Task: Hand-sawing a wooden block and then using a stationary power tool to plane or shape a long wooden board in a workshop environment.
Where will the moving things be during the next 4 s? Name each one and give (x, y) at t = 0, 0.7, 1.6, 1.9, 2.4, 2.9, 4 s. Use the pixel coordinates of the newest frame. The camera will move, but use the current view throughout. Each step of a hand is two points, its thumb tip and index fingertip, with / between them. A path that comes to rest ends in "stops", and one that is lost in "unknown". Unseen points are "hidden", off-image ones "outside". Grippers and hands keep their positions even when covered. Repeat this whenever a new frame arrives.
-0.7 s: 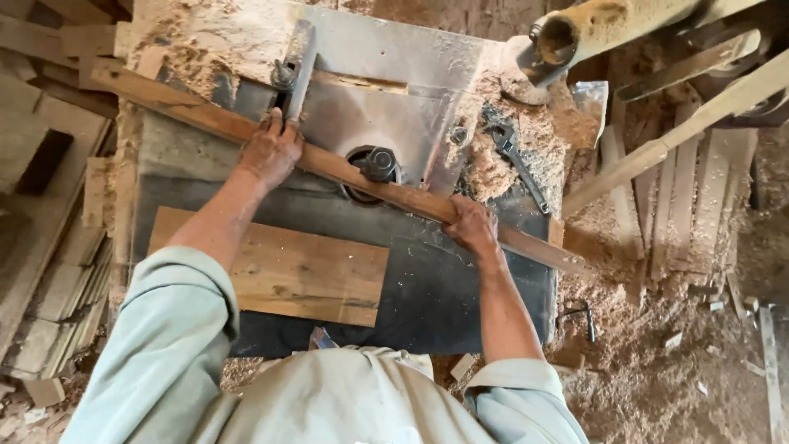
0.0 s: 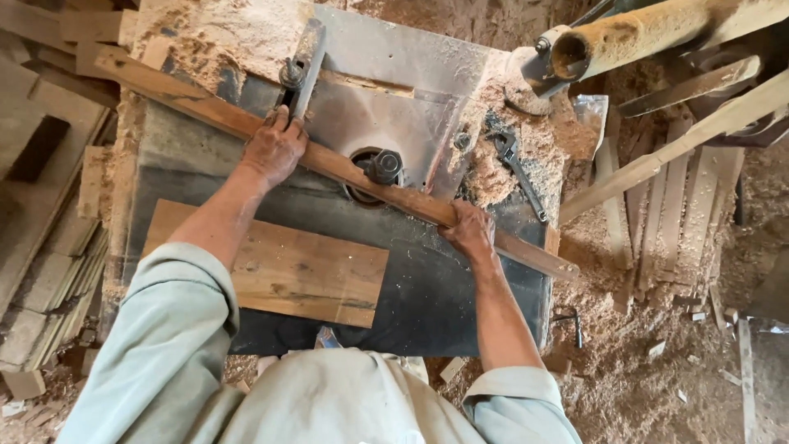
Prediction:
long narrow wooden board: (335, 166) (342, 164) (327, 149) (340, 153) (378, 192) (545, 309) (545, 309)
left hand: (299, 143)/(302, 132) (290, 158)/(296, 135) (314, 168)/(309, 134) (319, 167)/(313, 130) (318, 174)/(320, 141) (454, 381)/(461, 362) outside
right hand: (436, 230)/(449, 212) (436, 229)/(448, 215) (362, 157)/(394, 165) (365, 187)/(369, 159) (406, 355)/(405, 342) outside (574, 436)/(569, 430)

